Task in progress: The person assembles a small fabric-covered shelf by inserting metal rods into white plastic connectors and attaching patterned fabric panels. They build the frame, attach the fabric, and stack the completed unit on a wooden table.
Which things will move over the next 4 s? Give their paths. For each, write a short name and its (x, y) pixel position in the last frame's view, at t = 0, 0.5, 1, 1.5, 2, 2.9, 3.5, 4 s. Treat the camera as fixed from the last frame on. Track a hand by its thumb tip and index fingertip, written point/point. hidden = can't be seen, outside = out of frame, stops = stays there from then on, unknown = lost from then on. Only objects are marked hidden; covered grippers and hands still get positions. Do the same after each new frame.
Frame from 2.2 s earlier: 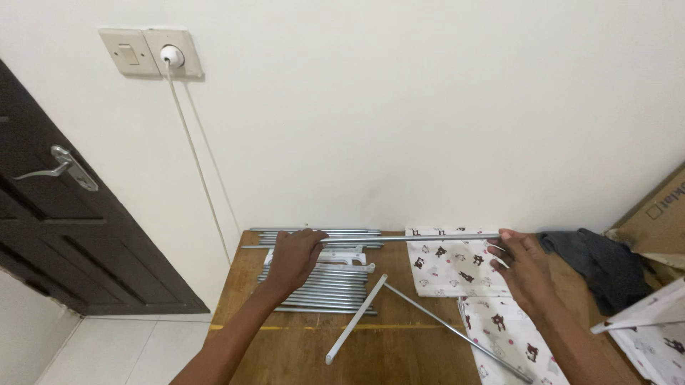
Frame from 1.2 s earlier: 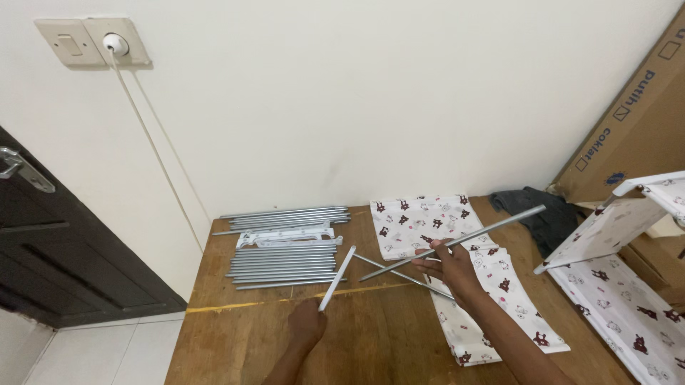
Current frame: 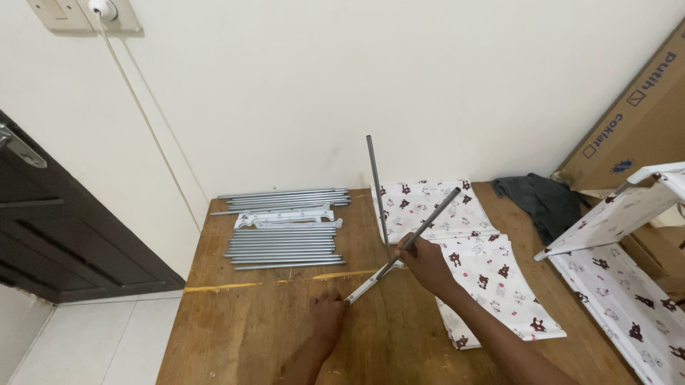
silver metal rod: (378, 196) (410, 206) (400, 207) (405, 210) (407, 213) (410, 214) (411, 211) (416, 211)
silver metal rod: (412, 238) (399, 231) (390, 232) (387, 232) (386, 233) (385, 231) (385, 231) (388, 226)
right hand: (398, 252)/(402, 251) (385, 252)/(388, 248) (376, 254)/(381, 251) (376, 256)/(380, 253) (374, 256)/(379, 252) (384, 272)/(393, 272) (377, 229)/(375, 225) (381, 224)/(382, 222)

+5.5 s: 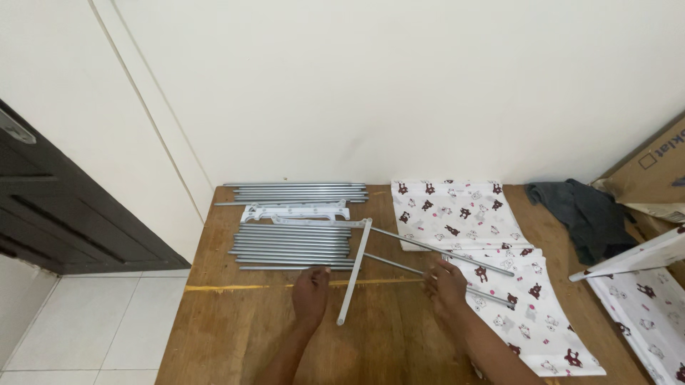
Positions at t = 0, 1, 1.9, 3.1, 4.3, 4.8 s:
white plastic connector bar: (354, 272) (354, 272) (354, 272) (360, 261) (373, 264) (376, 259)
silver metal rod: (441, 251) (441, 251) (441, 251) (432, 248) (458, 199) (331, 185)
silver metal rod: (437, 279) (432, 279) (432, 279) (436, 276) (452, 226) (325, 215)
silver metal rod: hidden (319, 193) (371, 183) (522, 261) (476, 255) (475, 260)
left hand: (327, 270)/(324, 270) (287, 195)/(297, 193) (294, 194)/(299, 182) (352, 301)/(350, 296) (364, 296)/(361, 285) (359, 288)/(363, 280)
right hand: (436, 265)/(437, 262) (354, 197)/(349, 190) (447, 178)/(447, 173) (437, 267)/(436, 271) (416, 276)/(417, 276) (414, 280)/(415, 282)

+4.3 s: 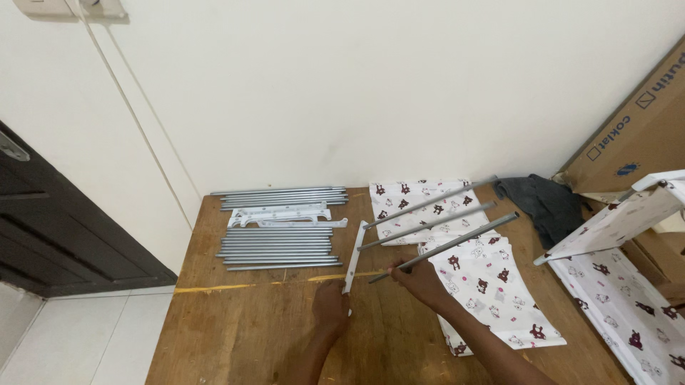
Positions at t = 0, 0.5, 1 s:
silver metal rod: (431, 201) (313, 194) (316, 207)
silver metal rod: (426, 226) (308, 222) (305, 227)

